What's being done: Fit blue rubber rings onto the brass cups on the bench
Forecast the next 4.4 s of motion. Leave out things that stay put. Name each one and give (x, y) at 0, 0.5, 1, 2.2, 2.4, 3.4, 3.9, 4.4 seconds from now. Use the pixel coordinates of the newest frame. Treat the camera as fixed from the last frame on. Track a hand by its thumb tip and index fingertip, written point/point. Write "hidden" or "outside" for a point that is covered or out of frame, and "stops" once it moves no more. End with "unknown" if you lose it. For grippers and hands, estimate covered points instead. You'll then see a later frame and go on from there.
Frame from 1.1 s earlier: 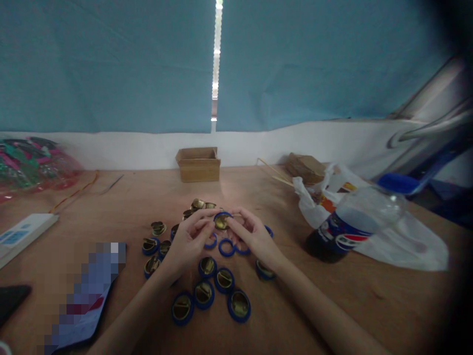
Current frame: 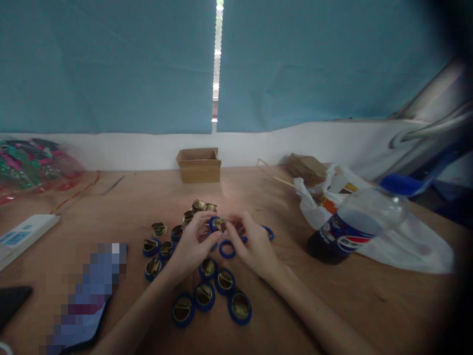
brass cup with blue ring: (217, 225) (202, 214) (204, 214) (206, 214) (205, 215) (211, 220) (209, 217) (213, 216)
left hand: (222, 232)/(219, 216) (212, 216)/(202, 209) (213, 218)/(204, 210) (213, 216)/(207, 210) (209, 214)/(207, 211) (207, 213)/(217, 218) (206, 214)/(209, 210) (218, 224)/(213, 206)
right hand: (230, 226)/(227, 221) (235, 223)/(232, 225) (220, 230)/(227, 226) (230, 217)/(235, 222) (229, 221)/(234, 225) (230, 230)/(224, 234) (235, 230)/(230, 229) (234, 222)/(232, 222)

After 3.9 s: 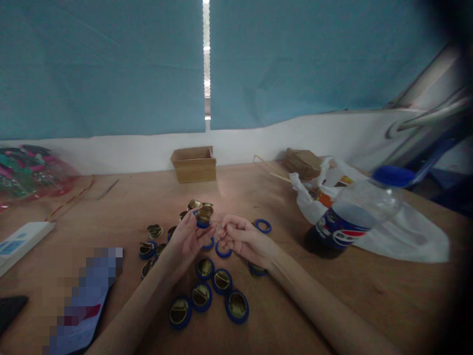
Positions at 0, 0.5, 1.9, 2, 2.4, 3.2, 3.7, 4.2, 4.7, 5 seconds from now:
brass cup with blue ring: (203, 217) (207, 216) (215, 235) (215, 236) (215, 237) (214, 237) (214, 240) (214, 239) (212, 238) (214, 233)
left hand: (199, 215)/(203, 210) (212, 224)/(207, 206) (216, 240)/(220, 225) (217, 240)/(220, 226) (215, 241)/(221, 225) (214, 241)/(218, 222) (211, 243)/(219, 229) (210, 245)/(218, 233) (221, 246)/(216, 226) (221, 240)/(215, 218)
right hand: (228, 229)/(224, 228) (228, 221)/(226, 221) (221, 228)/(223, 235) (220, 228)/(223, 235) (221, 227)/(222, 234) (219, 233)/(223, 238) (217, 232)/(223, 238) (216, 234)/(223, 239) (219, 229)/(227, 240) (219, 222)/(224, 235)

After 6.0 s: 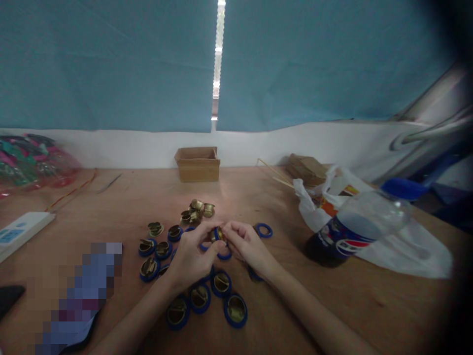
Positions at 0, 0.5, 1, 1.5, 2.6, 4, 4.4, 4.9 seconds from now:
left hand: (220, 240)/(224, 224) (221, 243)/(226, 226) (220, 241)/(223, 225) (220, 241)/(221, 227) (228, 248)/(224, 224) (219, 239)/(212, 220) (222, 243)/(215, 221) (224, 245)/(217, 223)
right hand: (222, 225)/(228, 239) (221, 228)/(228, 243) (222, 227)/(230, 243) (222, 228)/(229, 244) (229, 221)/(233, 238) (225, 225)/(228, 237) (223, 227)/(226, 230) (227, 229)/(227, 230)

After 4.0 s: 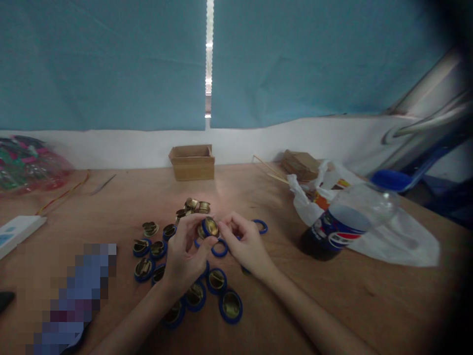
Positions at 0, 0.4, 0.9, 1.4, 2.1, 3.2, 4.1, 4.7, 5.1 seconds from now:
brass cup with blue ring: (210, 228) (211, 229) (211, 230) (212, 231) (215, 235) (213, 232) (215, 229) (217, 236) (208, 230)
left hand: (212, 237)/(205, 218) (216, 240)/(208, 218) (217, 242)/(210, 220) (216, 241)/(208, 220) (220, 246)/(215, 223) (218, 241)/(215, 219) (220, 240)/(218, 214) (228, 249)/(222, 222) (217, 235)/(208, 212)
right hand: (219, 223)/(222, 234) (216, 225)/(220, 228) (221, 226)/(221, 227) (215, 222)/(219, 229) (221, 223)/(223, 238) (218, 220)/(219, 237) (222, 227)/(225, 216) (214, 229)/(215, 232) (222, 224)/(226, 220)

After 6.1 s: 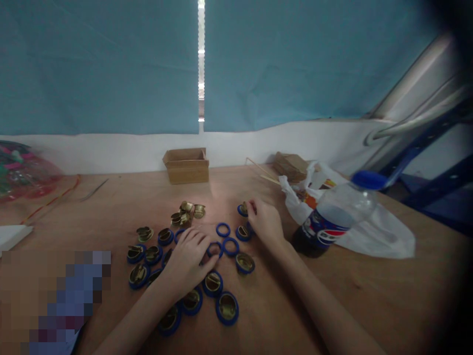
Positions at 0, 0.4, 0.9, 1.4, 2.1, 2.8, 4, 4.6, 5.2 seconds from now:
blue rubber ring: (214, 250) (215, 250) (211, 236) (207, 239) (207, 242) (204, 236) (178, 215) (179, 217) (173, 213)
brass cup with blue ring: (243, 232) (243, 232) (243, 232) (240, 229) (224, 225) (238, 219) (237, 221) stops
left hand: (216, 253)/(217, 247) (215, 253)/(217, 250) (208, 242)/(218, 224) (213, 243)/(208, 240) (214, 242)/(206, 244) (203, 240)/(210, 229) (179, 220)/(182, 207) (176, 216)/(179, 216) (171, 212)/(173, 215)
right hand: (250, 203)/(249, 207) (250, 203)/(250, 206) (242, 233)/(243, 226) (239, 235)/(242, 226) (224, 210)/(224, 228) (232, 215)/(242, 217) (230, 218)/(237, 218) (230, 219)/(237, 219) (233, 219)/(241, 218)

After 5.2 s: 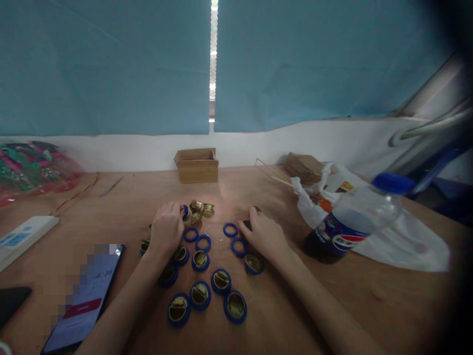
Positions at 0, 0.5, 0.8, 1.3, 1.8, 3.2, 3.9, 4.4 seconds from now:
blue rubber ring: (184, 211) (211, 226) (216, 230) stops
left hand: (181, 210)/(183, 213) (206, 228)/(211, 229) (212, 234)/(218, 228) (212, 235)/(218, 226) (212, 238)/(219, 232) (213, 224)/(217, 221) (209, 226)/(216, 224) (211, 225)/(214, 226)
right hand: (242, 220)/(250, 219) (218, 231)/(216, 217) (220, 231)/(217, 219) (222, 232)/(213, 222) (223, 234)/(211, 223) (226, 232)/(216, 218) (223, 227)/(213, 222) (225, 229)/(214, 223)

